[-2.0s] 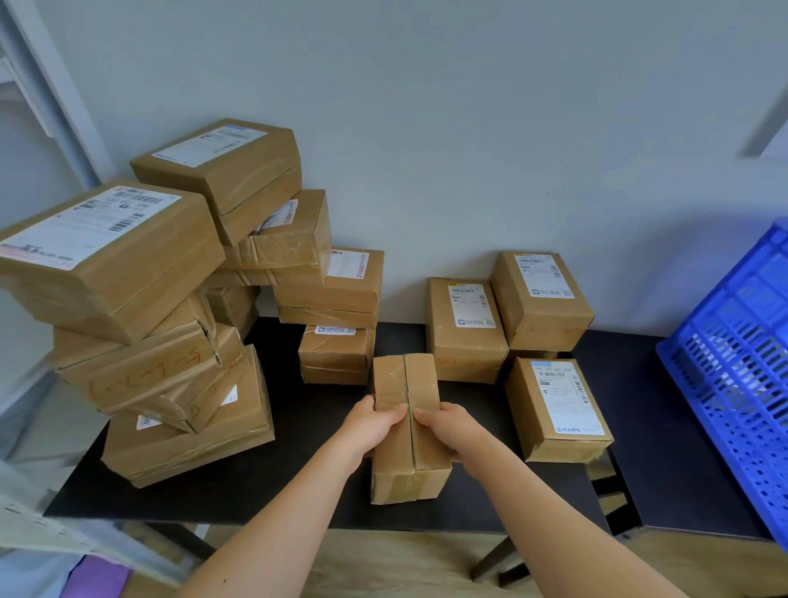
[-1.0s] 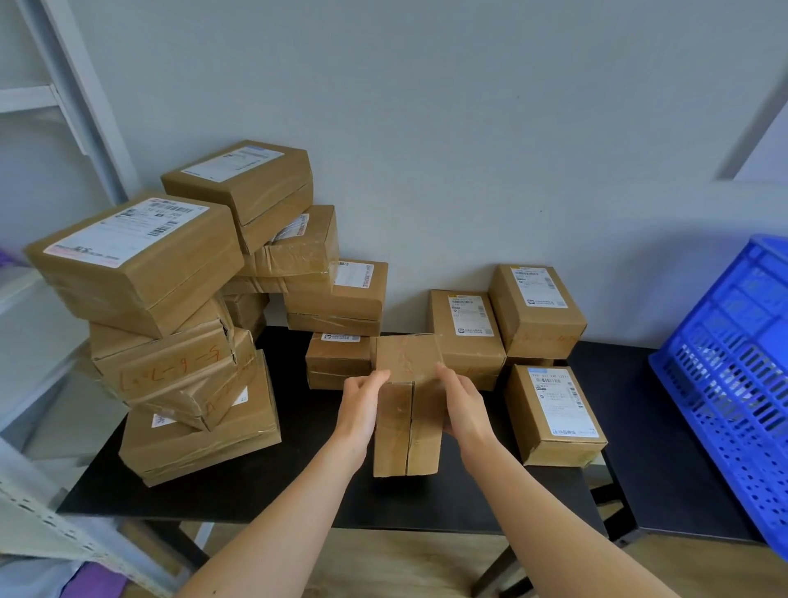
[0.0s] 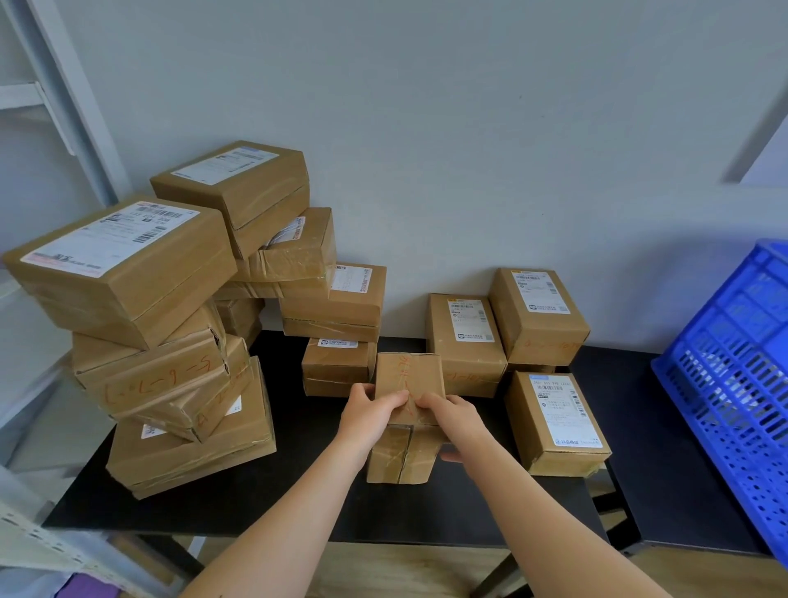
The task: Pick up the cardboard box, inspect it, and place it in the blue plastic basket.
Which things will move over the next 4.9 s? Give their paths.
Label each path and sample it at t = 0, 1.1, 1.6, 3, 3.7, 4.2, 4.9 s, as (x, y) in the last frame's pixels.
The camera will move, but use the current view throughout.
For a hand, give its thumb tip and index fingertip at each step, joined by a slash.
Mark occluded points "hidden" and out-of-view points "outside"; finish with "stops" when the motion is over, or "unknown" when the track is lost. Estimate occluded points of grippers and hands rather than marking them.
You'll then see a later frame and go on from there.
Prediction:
cardboard box with yellow-marked shipping label: (406, 415) (408, 416) (409, 415) (409, 442) (412, 435) (414, 417) (412, 416)
left hand: (403, 386)/(376, 384) (361, 391)/(367, 387) (389, 472)/(369, 424) (387, 414)/(389, 436) (393, 386)/(373, 400) (396, 367)/(365, 351) (404, 374)/(374, 356)
right hand: (417, 397)/(428, 398) (452, 394)/(444, 403) (441, 471)/(440, 438) (414, 467)/(438, 410) (441, 388)/(433, 398) (421, 376)/(442, 359) (414, 382)/(437, 370)

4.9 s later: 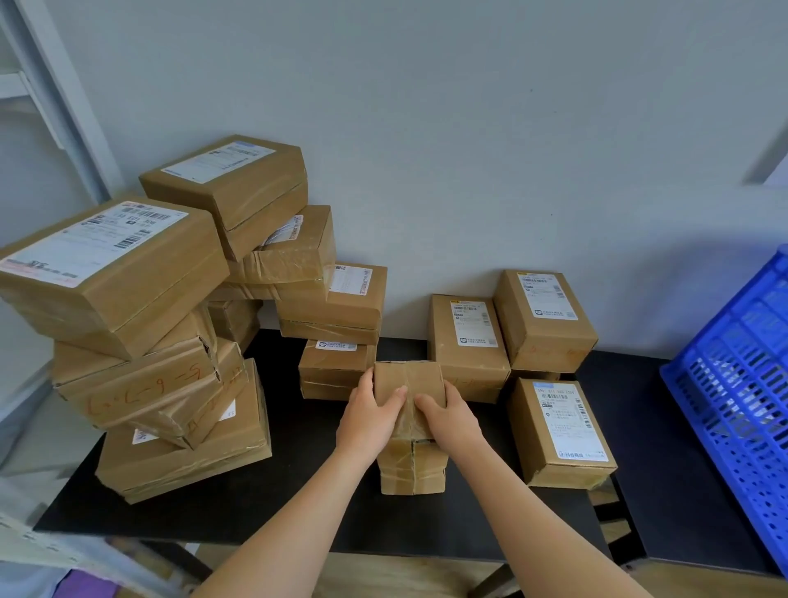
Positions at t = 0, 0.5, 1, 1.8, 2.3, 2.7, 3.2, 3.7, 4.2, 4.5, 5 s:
cardboard box with yellow-marked shipping label: (410, 425) (407, 427) (402, 433) (382, 443) (405, 459) (405, 447) (459, 441) (747, 376) hidden outside outside
left hand: (402, 382)/(372, 362) (401, 382)/(374, 365) (392, 380)/(374, 369) (350, 391)/(355, 376) (361, 416)/(358, 399) (373, 404)/(343, 387) (399, 374)/(403, 380) (572, 350)/(534, 343) outside outside outside
right hand: (413, 391)/(437, 377) (414, 392)/(430, 387) (413, 394)/(427, 400) (431, 392)/(428, 406) (410, 406)/(460, 386) (446, 388)/(457, 388) (519, 369)/(519, 376) (646, 356)/(660, 342) outside outside outside

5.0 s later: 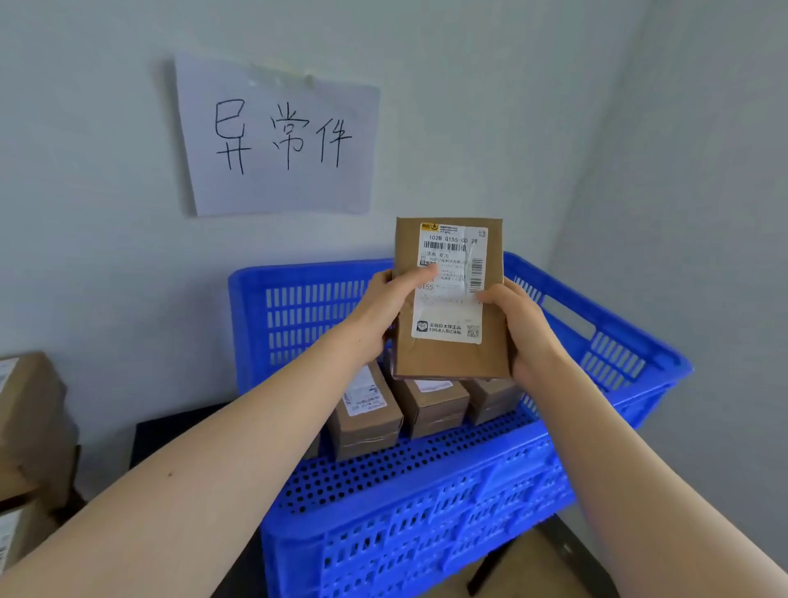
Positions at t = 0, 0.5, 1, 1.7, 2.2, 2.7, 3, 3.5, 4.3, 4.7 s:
cardboard box with yellow-marked shipping label: (451, 298) (491, 314) (532, 372) (548, 407) (547, 409) (553, 402) (565, 395) (565, 395) hidden hidden
left hand: (439, 269)/(431, 274) (479, 317)/(460, 322) (526, 373)/(501, 377) (554, 408)/(539, 410) (525, 448)/(528, 406) (534, 435)/(522, 400) (502, 383)/(491, 373) (428, 313)/(414, 300) (113, 450)/(105, 417) outside
right hand: (474, 294)/(474, 277) (484, 315)/(488, 312) (549, 370)/(554, 367) (568, 393)/(562, 393) (554, 392)/(548, 391) (543, 377)/(537, 377) (525, 347)/(508, 343) (449, 310)/(429, 304) (182, 435)/(135, 434) outside

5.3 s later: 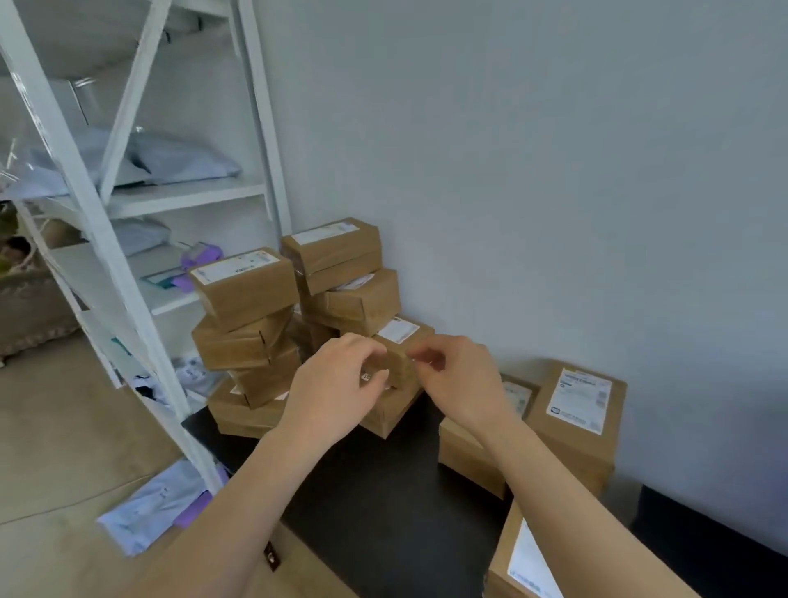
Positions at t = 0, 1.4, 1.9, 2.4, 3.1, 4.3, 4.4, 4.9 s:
cardboard box with red-marked shipping label: (245, 286) (227, 277) (248, 263) (359, 355) (391, 473) (400, 497) stops
left hand: (386, 366)/(388, 344) (231, 259)/(246, 265) (257, 243)/(267, 234) (365, 337)/(366, 324) (394, 448)/(386, 431) (395, 477)/(388, 455) (396, 478)/(389, 456) (396, 475)/(389, 466)
right hand: (419, 359)/(402, 352) (253, 259)/(294, 268) (282, 247)/(309, 251) (387, 342)/(400, 336) (403, 451)/(426, 448) (400, 479)/(440, 477) stops

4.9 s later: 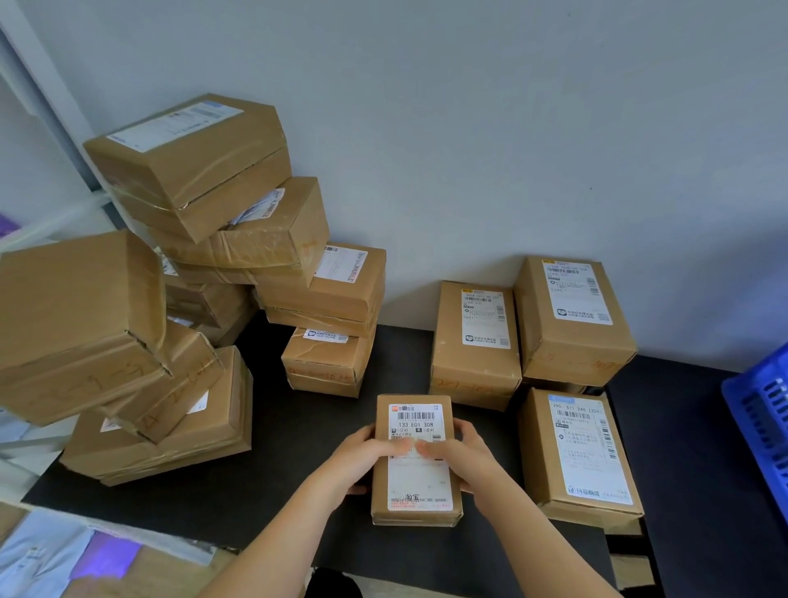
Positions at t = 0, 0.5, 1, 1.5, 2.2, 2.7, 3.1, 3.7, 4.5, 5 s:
cardboard box with red-marked shipping label: (415, 460) (394, 444) (391, 431) (407, 433) (404, 434) (404, 433) (405, 434) (404, 438) (380, 436) (388, 447)
left hand: (408, 442)/(384, 429) (374, 393)/(365, 397) (385, 391)/(352, 372) (403, 402)/(372, 382) (396, 404)/(372, 383) (396, 403)/(372, 382) (396, 405)/(370, 384) (347, 395)/(348, 381) (351, 408)/(344, 416) (374, 411)/(358, 412)
right hand: (413, 443)/(443, 418) (404, 429)/(421, 411) (412, 409)/(414, 407) (415, 398)/(424, 396) (408, 401)/(418, 401) (408, 402)/(417, 403) (408, 404)/(417, 405) (392, 398)/(427, 357) (377, 413)/(417, 376) (406, 428)/(427, 405)

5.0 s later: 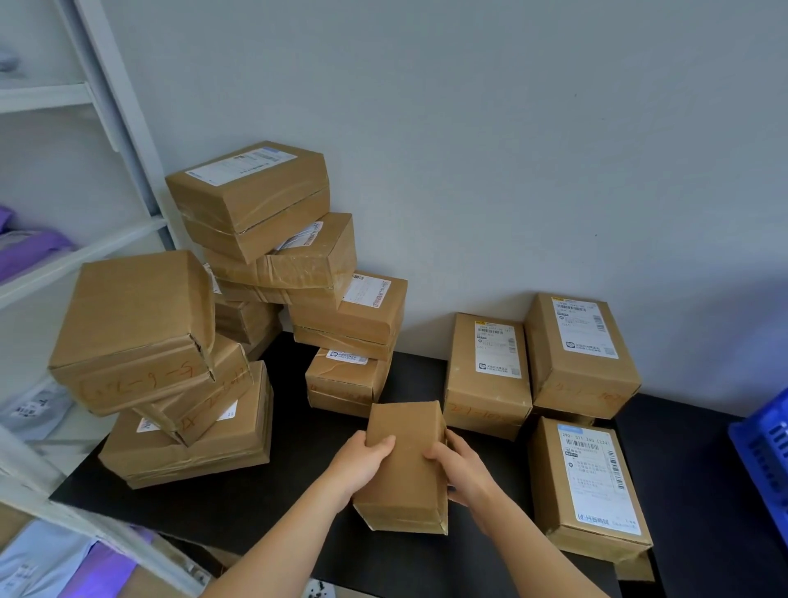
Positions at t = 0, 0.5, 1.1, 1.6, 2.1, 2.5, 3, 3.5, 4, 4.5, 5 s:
left hand: (392, 430)/(375, 433) (411, 434)/(385, 427) (412, 435)/(393, 427) (411, 435)/(392, 427) (413, 437)/(386, 426) (402, 417)/(379, 412) (392, 409)/(374, 405) (392, 405)/(372, 397) (383, 399)/(368, 395) (382, 405)/(365, 395) (405, 423)/(378, 403)
right hand: (422, 447)/(441, 429) (422, 439)/(446, 426) (423, 441)/(443, 428) (423, 442)/(440, 430) (423, 441)/(443, 430) (428, 443)/(446, 426) (422, 453)/(446, 420) (424, 448)/(448, 416) (420, 433)/(449, 410) (411, 411)/(430, 417) (408, 431)/(422, 428)

